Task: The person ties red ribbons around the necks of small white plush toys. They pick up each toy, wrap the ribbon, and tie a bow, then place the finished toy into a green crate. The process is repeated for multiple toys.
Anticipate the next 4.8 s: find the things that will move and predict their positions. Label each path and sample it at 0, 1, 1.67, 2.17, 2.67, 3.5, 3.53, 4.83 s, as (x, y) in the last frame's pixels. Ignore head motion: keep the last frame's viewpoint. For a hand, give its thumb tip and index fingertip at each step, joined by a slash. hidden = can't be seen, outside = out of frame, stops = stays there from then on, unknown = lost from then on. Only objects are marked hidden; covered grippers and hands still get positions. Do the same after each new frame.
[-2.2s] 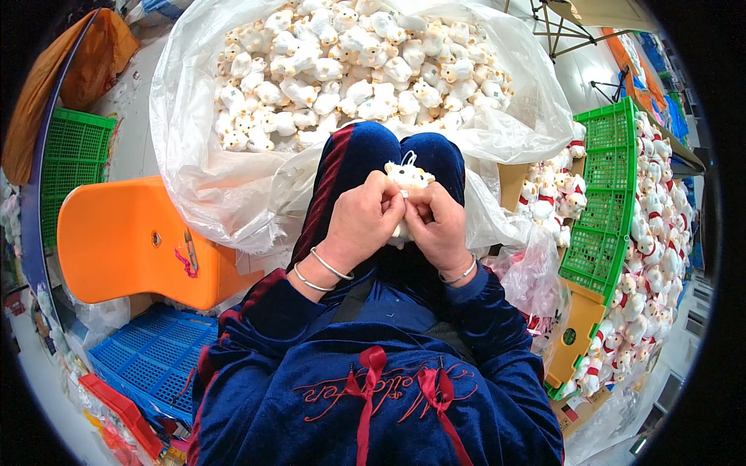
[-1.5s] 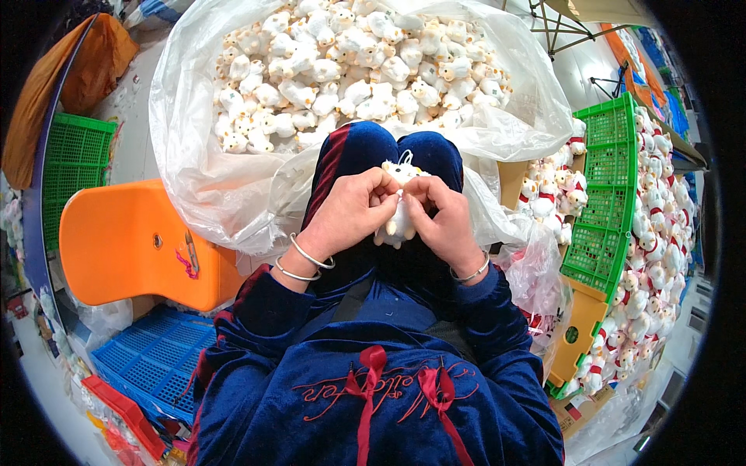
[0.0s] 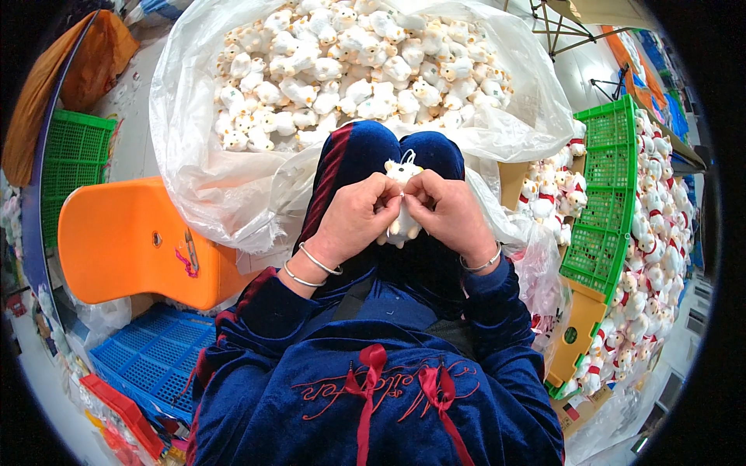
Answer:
sheer pink ribbon: (402, 196) (401, 197) (402, 204) (405, 210) stops
left hand: (398, 201)/(393, 193) (394, 190)/(388, 195) (391, 192)/(384, 199) (394, 197)/(388, 207) (398, 201)/(392, 210) (398, 206)/(393, 211) stops
right hand: (406, 201)/(412, 196) (406, 210)/(409, 204) (415, 219)/(421, 221) (428, 215)/(430, 208) (419, 221)/(427, 211) (418, 214)/(419, 213) stops

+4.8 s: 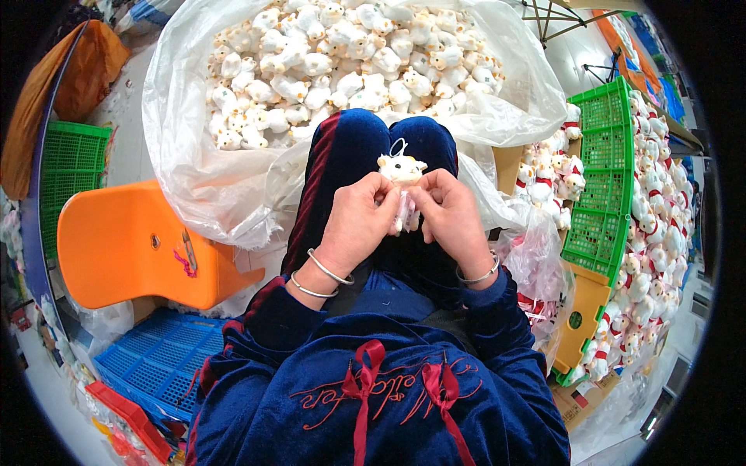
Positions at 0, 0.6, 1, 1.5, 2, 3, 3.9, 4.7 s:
right hand: (413, 194)/(416, 195) (418, 197)/(416, 193) (417, 189)/(419, 199) (416, 194)/(419, 201) (414, 196)/(415, 198) (406, 198)/(410, 187) (405, 187)/(401, 186) (409, 187)/(407, 194)

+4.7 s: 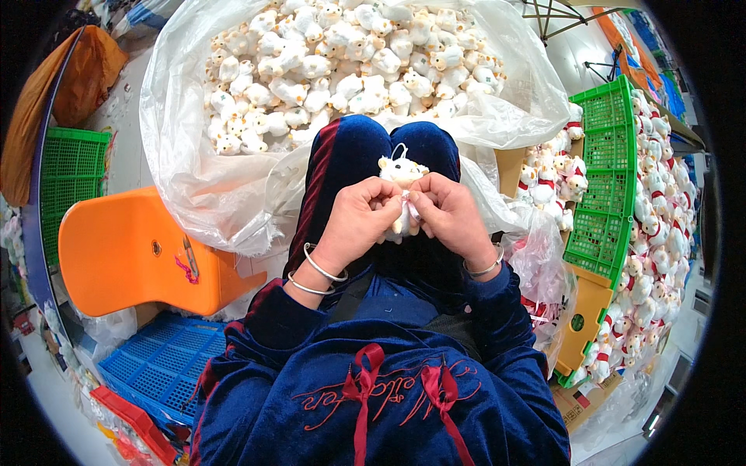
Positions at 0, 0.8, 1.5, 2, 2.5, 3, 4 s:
left hand: (400, 200)/(401, 201) (405, 198)/(403, 207) (400, 191)/(402, 206) (391, 184)/(396, 201) (392, 187)/(394, 203) (393, 200)/(388, 193) (393, 197)/(385, 197)

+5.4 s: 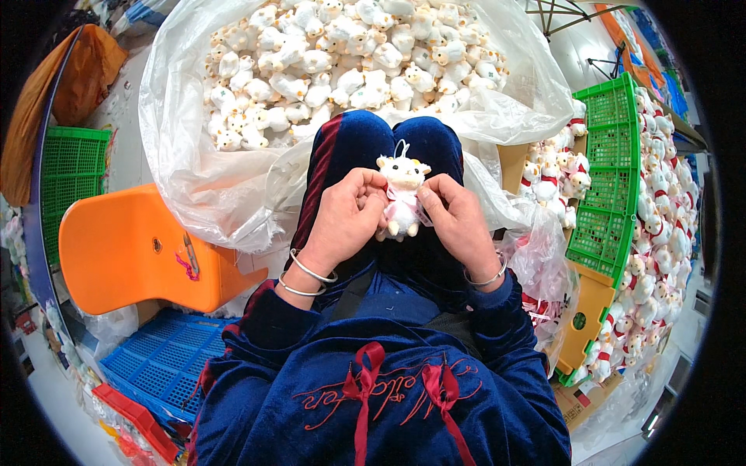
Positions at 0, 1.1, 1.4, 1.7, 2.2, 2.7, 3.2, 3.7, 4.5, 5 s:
left hand: (377, 196)/(383, 188) (397, 199)/(396, 197) (398, 198)/(401, 194) (395, 199)/(401, 196) (395, 195)/(398, 203) (392, 199)/(396, 197) (395, 196)/(390, 194) (385, 198)/(384, 192) (399, 199)/(395, 200) (397, 202)/(397, 200)
right hand: (420, 191)/(421, 196) (416, 198)/(419, 202) (419, 198)/(421, 202) (420, 196)/(424, 201) (421, 196)/(420, 202) (418, 201)/(419, 206) (415, 203)/(416, 206) (415, 209)/(417, 211) (417, 206)/(417, 204) (413, 200)/(408, 184)

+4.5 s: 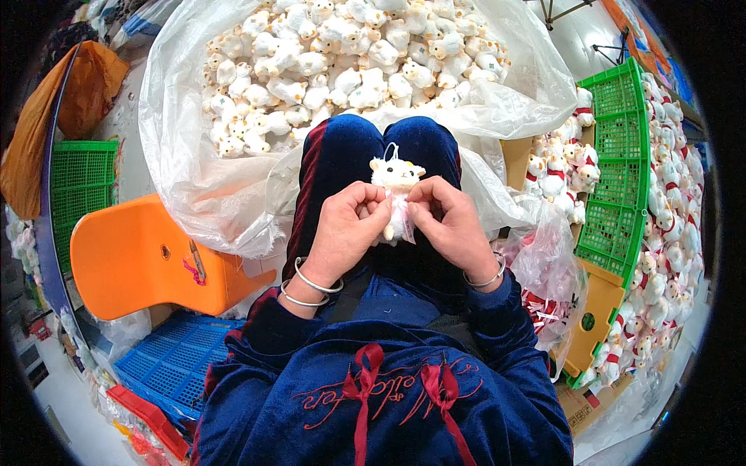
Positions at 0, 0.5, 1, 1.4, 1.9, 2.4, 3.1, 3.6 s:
sheer pink ribbon: (399, 204) (397, 200) (394, 200) (393, 194) (390, 197) (389, 189) (394, 192) (388, 189)
left hand: (391, 203)/(388, 203) (389, 205)/(390, 203) (387, 208)/(388, 203) (390, 203)/(389, 201) (388, 204)/(387, 202) (387, 192)/(378, 190) (388, 194)/(386, 193) (373, 192)/(373, 182)
right hand: (410, 210)/(410, 207) (405, 204)/(399, 187) (402, 206)/(398, 196) (404, 203)/(402, 197) (394, 196)/(388, 188) (396, 197)/(403, 193) (400, 197)/(406, 191) (402, 198)/(402, 186)

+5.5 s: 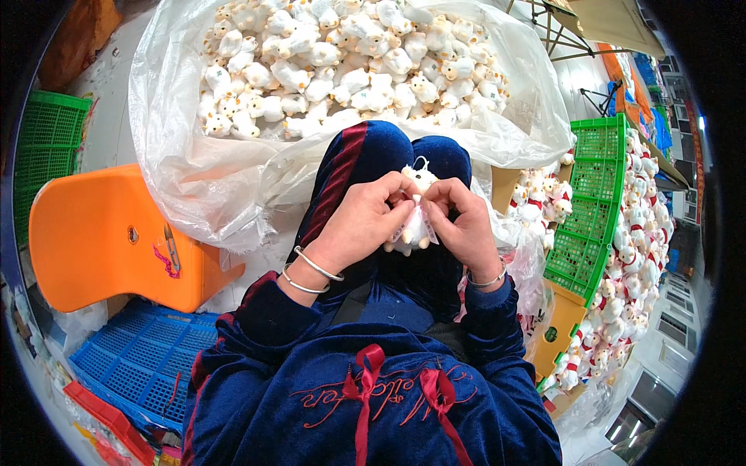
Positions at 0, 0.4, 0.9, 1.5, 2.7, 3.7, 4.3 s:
left hand: (409, 203)/(413, 191) (411, 205)/(415, 193) (407, 196)/(405, 202) (412, 200)/(407, 206) (414, 195)/(409, 206) (413, 210)/(410, 208) (388, 195)/(394, 195)
right hand: (426, 206)/(428, 200) (428, 205)/(429, 199) (429, 205)/(430, 199) (424, 230)/(436, 221) (436, 226)/(434, 220) (440, 223)/(432, 216) (427, 223)/(428, 216)

